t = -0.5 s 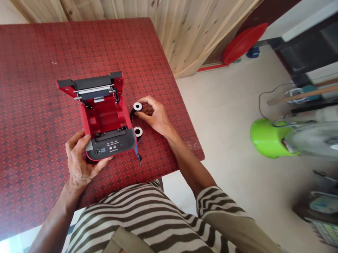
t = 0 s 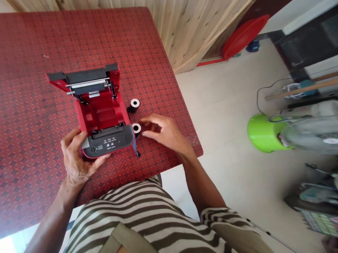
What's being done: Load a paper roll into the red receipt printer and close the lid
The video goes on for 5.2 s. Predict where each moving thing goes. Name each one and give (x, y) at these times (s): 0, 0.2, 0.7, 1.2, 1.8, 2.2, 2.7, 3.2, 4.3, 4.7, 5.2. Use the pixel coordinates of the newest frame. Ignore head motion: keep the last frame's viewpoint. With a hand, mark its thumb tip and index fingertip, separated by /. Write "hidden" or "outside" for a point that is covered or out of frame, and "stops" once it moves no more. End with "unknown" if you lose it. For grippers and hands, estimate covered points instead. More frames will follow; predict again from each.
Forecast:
red and black receipt printer with hinged lid: (100, 116) (101, 116) (106, 116) (108, 115) (98, 119) (99, 123) (104, 122) (103, 123) (107, 122) (102, 116) (103, 117)
dark paper roll with white end: (136, 129) (137, 128) (100, 123) (101, 121) (94, 124) (97, 122) hidden hidden hidden (98, 124) (100, 118)
left hand: (110, 152)/(85, 131) (110, 152)/(86, 132) (110, 154)/(86, 134) (109, 154)/(86, 133) (95, 161)/(66, 126) (54, 116)/(72, 81) (112, 156)/(99, 130) (106, 159)/(79, 137) (99, 155)/(89, 143) (101, 155)/(84, 142) (100, 155)/(83, 142)
right hand: (142, 130)/(138, 123) (138, 131)/(134, 127) (110, 122)/(104, 124) (103, 115)/(105, 121) (101, 134)/(99, 137) (109, 135)/(107, 139) (114, 140)/(105, 139) (135, 136)/(131, 129) (128, 131)/(119, 125) (108, 126)/(100, 125) (104, 119)/(102, 121)

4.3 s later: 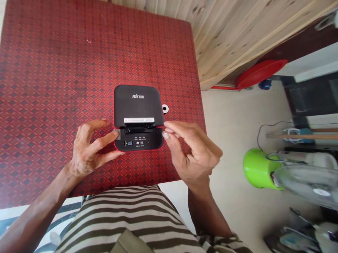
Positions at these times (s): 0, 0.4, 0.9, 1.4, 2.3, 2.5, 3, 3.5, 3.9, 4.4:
red and black receipt printer with hinged lid: (138, 118) (137, 112) (137, 112) (139, 113) (133, 112) (132, 111) (133, 110) (136, 112) (139, 111) (139, 111)
dark paper roll with white end: (165, 109) (165, 109) (165, 109) (165, 109) (165, 109) (165, 109) (165, 109) (190, 95) (130, 115) (132, 112)
dark paper roll with white end: hidden (131, 118) (130, 113) (132, 113) (162, 138) stops
left hand: (120, 149)/(117, 134) (122, 149)/(117, 132) (120, 149)/(115, 132) (121, 148)/(116, 132) (121, 147)/(116, 128) (122, 146)/(116, 127) (122, 145)/(118, 126) (123, 146)/(118, 126) stops
right hand: (167, 133)/(163, 126) (142, 123)/(132, 120) (134, 115)/(129, 115) (133, 115)/(130, 112) (160, 142)/(159, 137) (160, 143)/(159, 134) (164, 117)/(165, 101) (178, 105)/(179, 83) (137, 113)/(132, 116) (140, 114)/(133, 113)

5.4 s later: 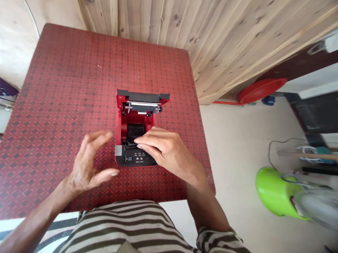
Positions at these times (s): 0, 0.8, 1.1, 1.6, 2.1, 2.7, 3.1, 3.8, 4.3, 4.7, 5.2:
red and black receipt printer with hinged lid: (138, 129) (139, 134) (137, 133) (136, 133) (137, 134) (135, 131) (137, 132) (135, 125) (135, 126) (132, 123) (132, 124)
dark paper roll with white end: (136, 131) hidden hidden hidden hidden hidden hidden (130, 125) (144, 126) (161, 121) (159, 123)
left hand: (118, 170)/(109, 134) (127, 171)/(128, 135) (126, 167)/(130, 139) (126, 165)/(130, 140) (124, 161)/(123, 150) (125, 159)/(120, 146) (125, 161)/(119, 145) stops
right hand: (137, 145)/(133, 146) (146, 152)/(137, 150) (147, 156)/(139, 151) (155, 151)/(148, 141) (160, 157)/(163, 139) (163, 148)/(164, 135) (176, 143)/(174, 133) (133, 124)/(128, 124) (143, 133)/(141, 122) (155, 125)/(157, 120) (160, 157)/(163, 150)

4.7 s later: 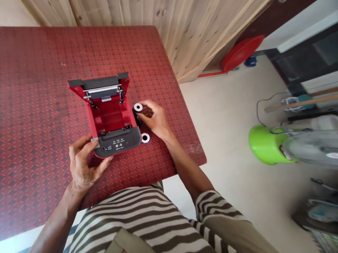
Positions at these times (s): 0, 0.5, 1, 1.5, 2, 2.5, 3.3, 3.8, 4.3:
red and black receipt printer with hinged lid: (110, 117) (110, 118) (110, 118) (113, 117) (113, 116) (112, 117) (112, 122) (113, 124) (114, 124)
dark paper roll with white end: (145, 138) (145, 140) (163, 142) (108, 123) (108, 122) (103, 121) hidden hidden hidden
left hand: (112, 154)/(96, 140) (112, 155)/(97, 140) (113, 155)/(98, 140) (112, 158)/(98, 142) (111, 157)/(98, 140) (112, 163)/(96, 143) (115, 165)/(107, 130) (120, 155)/(109, 131) (110, 158)/(98, 147)
right hand: (134, 113)/(135, 108) (145, 142)/(147, 135) (156, 156)/(151, 136) (114, 128)/(113, 123) (114, 119)/(114, 124) (112, 138)/(103, 135) (117, 139)/(118, 140) (126, 138)/(124, 129) (149, 134)/(150, 141)

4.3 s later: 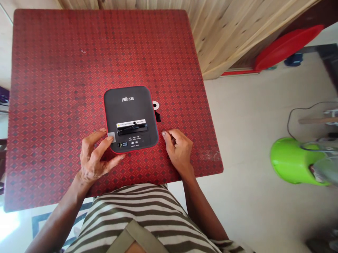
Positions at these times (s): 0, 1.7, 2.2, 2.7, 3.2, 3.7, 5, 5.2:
red and black receipt printer with hinged lid: (130, 119) (130, 111) (127, 112) (127, 111) (127, 110) (130, 109) (128, 114) (128, 114)
dark paper roll with white end: (156, 106) (156, 106) (156, 106) (156, 106) (156, 105) (137, 119) (124, 120) (125, 119)
dark paper roll with white end: hidden (122, 111) (182, 126) (161, 139) stops
left hand: (122, 153)/(113, 141) (123, 150)/(112, 136) (123, 150)/(111, 135) (122, 148)/(110, 132) (122, 149)/(111, 133) (124, 151)/(112, 136) (96, 132)/(80, 87) (95, 94)/(89, 49)
right hand: (164, 133)/(164, 141) (126, 106)/(122, 107) (168, 135)/(174, 122) (160, 145)/(159, 131) (152, 112)/(150, 104) (142, 127)/(132, 119) (130, 131)/(122, 134) (134, 129)/(127, 134)

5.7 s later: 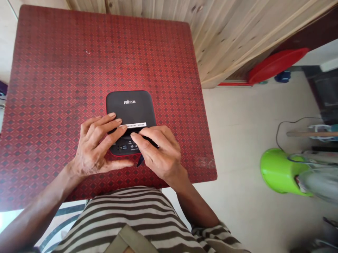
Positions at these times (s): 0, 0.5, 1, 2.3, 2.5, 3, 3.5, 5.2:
red and black receipt printer with hinged lid: (131, 122) (131, 123) (131, 122) (130, 118) (130, 117) (127, 117) (125, 117) (130, 117)
dark paper roll with white end: hidden hidden hidden (124, 119) (144, 116) (155, 108) stops
dark paper roll with white end: (160, 143) (160, 143) (160, 143) (160, 143) (160, 143) (160, 143) (160, 140) (126, 122)
left hand: (131, 160)/(129, 130) (129, 155)/(124, 133) (121, 154)/(112, 139) (119, 152)/(111, 137) (119, 151)/(111, 136) (118, 149)/(111, 136) (117, 148)/(110, 134) (99, 125)/(74, 72)
right hand: (140, 141)/(127, 139) (167, 119)/(161, 118) (161, 118)/(157, 119) (127, 117)/(126, 119) (143, 123)/(141, 114) (148, 111)/(151, 106) (157, 144)/(155, 134) (132, 133)/(129, 140)

